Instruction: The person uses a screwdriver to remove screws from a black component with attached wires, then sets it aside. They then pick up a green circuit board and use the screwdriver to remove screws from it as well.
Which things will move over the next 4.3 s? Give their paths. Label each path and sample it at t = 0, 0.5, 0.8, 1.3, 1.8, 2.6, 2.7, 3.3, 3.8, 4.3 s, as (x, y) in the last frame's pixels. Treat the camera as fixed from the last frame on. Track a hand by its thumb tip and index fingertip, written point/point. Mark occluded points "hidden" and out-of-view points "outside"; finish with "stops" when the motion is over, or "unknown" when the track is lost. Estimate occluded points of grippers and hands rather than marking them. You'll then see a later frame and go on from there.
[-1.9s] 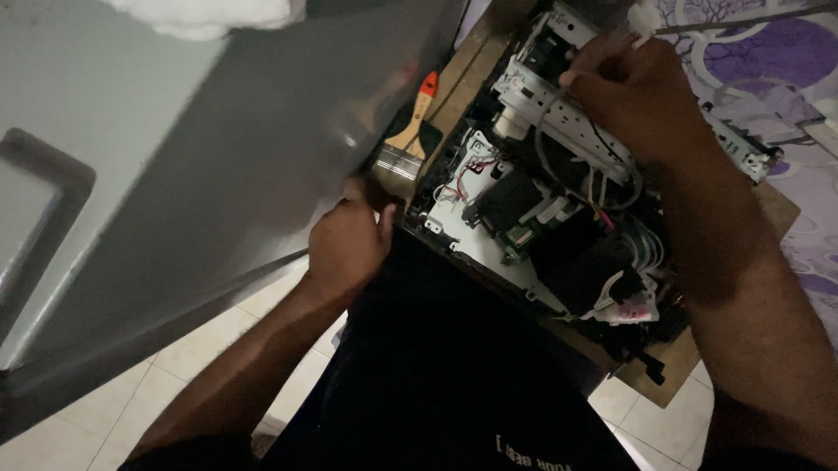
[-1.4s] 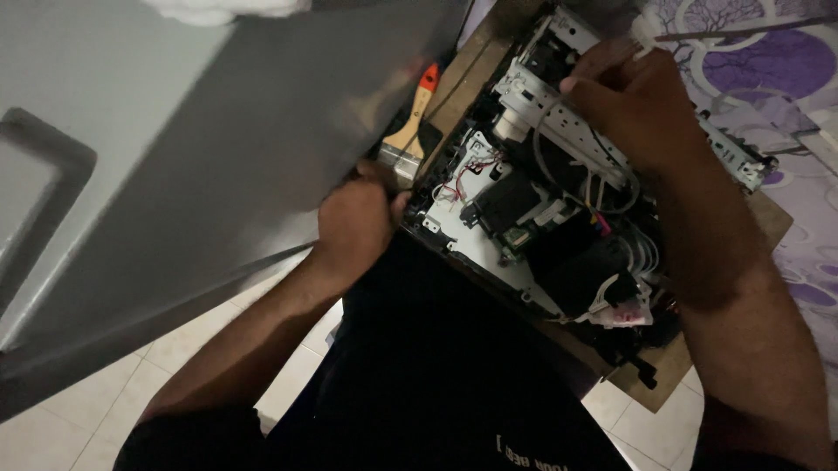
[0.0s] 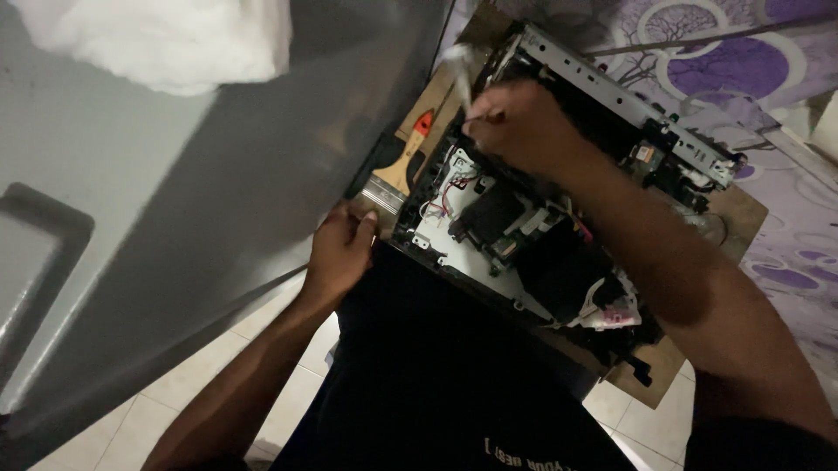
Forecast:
paintbrush with orange-tipped wooden handle: (394, 174) (423, 139) stops
gray cable with white connector: (471, 120) (523, 120) (523, 120) (524, 111) (510, 119) (484, 136) (484, 135) (499, 134) (688, 134) (688, 134)
left hand: (371, 215)/(371, 221) (376, 253)/(351, 232) (406, 275)/(390, 296) (493, 95)/(548, 81) (503, 89)/(523, 92) (454, 108)/(474, 118) (456, 106)/(476, 111) (466, 80)/(479, 86) unknown
right hand: (468, 127)/(470, 129) (620, 168)/(619, 132) (762, 332)/(775, 293) (764, 389)/(775, 357) (743, 367)/(748, 339) (735, 365)/(737, 335) (735, 364)/(736, 335) (743, 364)/(745, 339) (622, 280)/(631, 254) (484, 348)/(443, 351)

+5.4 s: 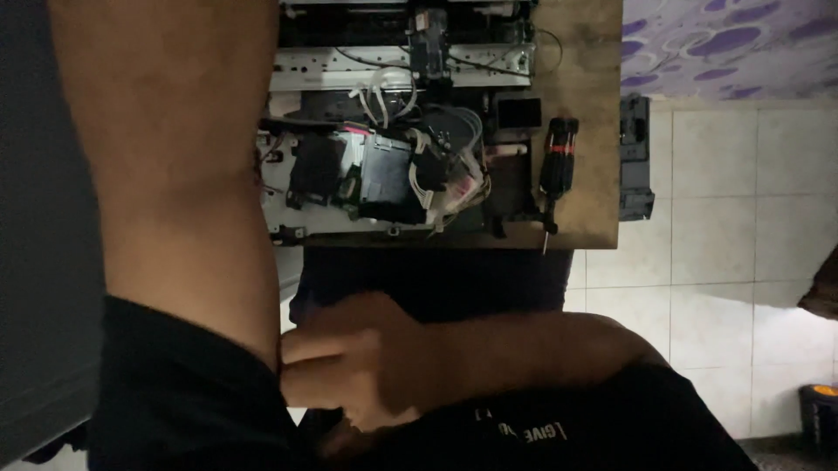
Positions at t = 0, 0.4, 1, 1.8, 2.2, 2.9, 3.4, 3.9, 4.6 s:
black print head assembly with green circuit board: (397, 177) (397, 177) (397, 177) (422, 192) (419, 188) (412, 160) (398, 166) (407, 160) (420, 179)
red and black multi-bit screwdriver: (558, 158) (558, 158) (558, 158) (558, 158) (558, 158) (558, 158) (558, 158) (557, 160) (647, 137)
left hand: (352, 159)/(363, 116) (353, 171)/(363, 122) (422, 158)/(446, 50) (398, 238)/(439, 145) (398, 233)/(416, 152) (397, 223)/(396, 103) (394, 228)/(388, 121) (430, 214)/(395, 104) (449, 225)/(403, 139)
right hand: outside/(306, 401) (304, 450)/(261, 377) (293, 304)/(297, 275) (458, 232)/(464, 166) (468, 205)/(457, 188) (464, 182)/(468, 169) (478, 215)/(488, 163) (547, 185)/(584, 147) (659, 159)/(631, 125)

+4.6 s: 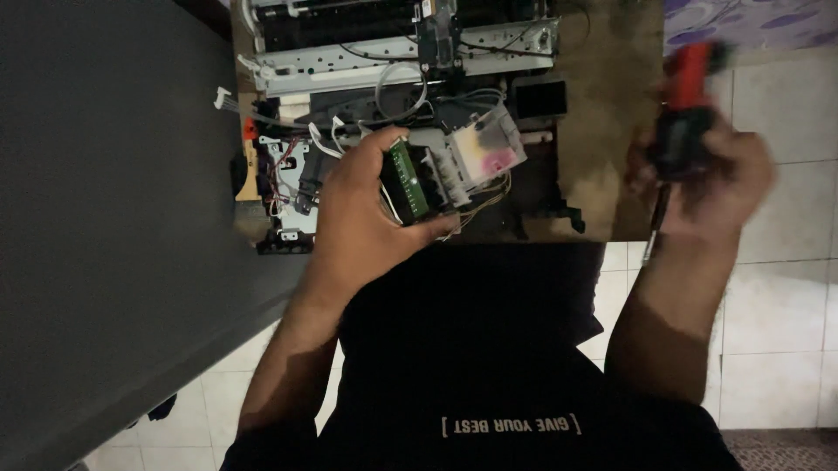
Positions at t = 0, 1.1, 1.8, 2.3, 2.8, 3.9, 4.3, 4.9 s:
black print head assembly with green circuit board: (424, 177) (437, 189) stops
red and black multi-bit screwdriver: (685, 120) (619, 93) (613, 122) (648, 132) (593, 115) (577, 107) (573, 138) (560, 160)
left hand: (458, 224)/(404, 135) (462, 229)/(417, 153) (459, 229)/(420, 157) (461, 234)/(418, 162) (461, 235)/(416, 151) (461, 233)/(420, 159) stops
right hand: (703, 141)/(669, 101) (560, 111)/(633, 57) (595, 154)/(626, 97) (646, 147)/(665, 96) (552, 126)/(583, 70) (528, 126)/(556, 71) (527, 177)/(587, 68) (529, 198)/(647, 121)

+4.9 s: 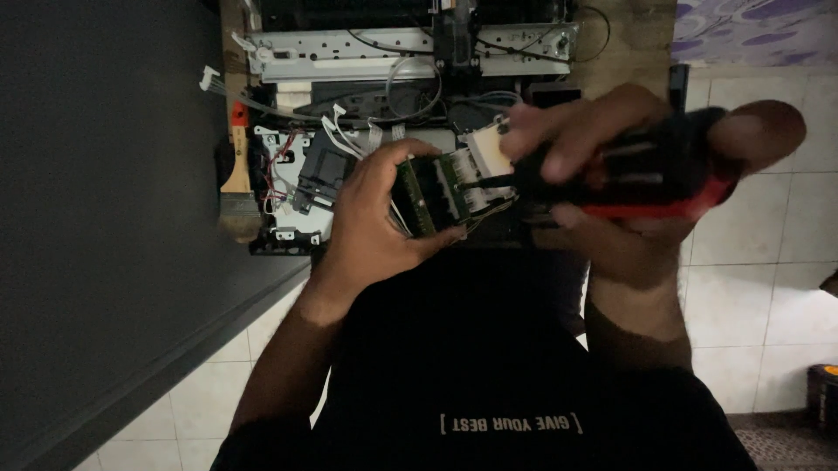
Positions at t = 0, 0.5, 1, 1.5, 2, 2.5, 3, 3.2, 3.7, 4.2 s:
red and black multi-bit screwdriver: (622, 173) (628, 127) (626, 135) (613, 110) (609, 139) (617, 136) (622, 119) (618, 129) (618, 106) (627, 117)
right hand: (555, 204)/(719, 136) (766, 134)/(685, 53) (612, 165)/(687, 53) (804, 63)/outside (692, 190)/(704, 50) (715, 200)/(735, 15) (779, 106)/outside (707, 170)/(724, 41) (696, 150)/outside (835, 96)/(716, 41)

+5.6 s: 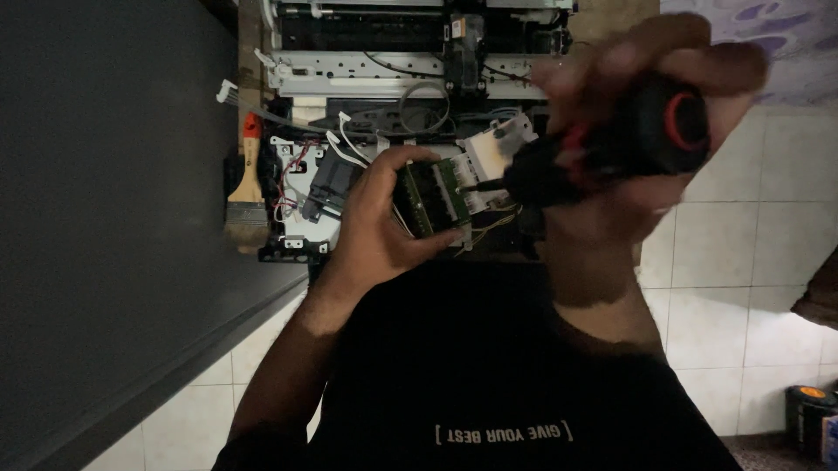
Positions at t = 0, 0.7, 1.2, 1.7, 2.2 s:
red and black multi-bit screwdriver: (602, 150) (596, 130) (611, 147) (654, 141) (665, 145)
left hand: (462, 232)/(428, 155) (465, 231)/(441, 157) (467, 229)/(440, 158) (453, 201)/(436, 162) (452, 185)/(451, 163)
right hand: (650, 193)/(646, 71) (719, 128)/(619, 32) (786, 135)/(655, 66) outside/(749, 41) (815, 67)/(707, 31)

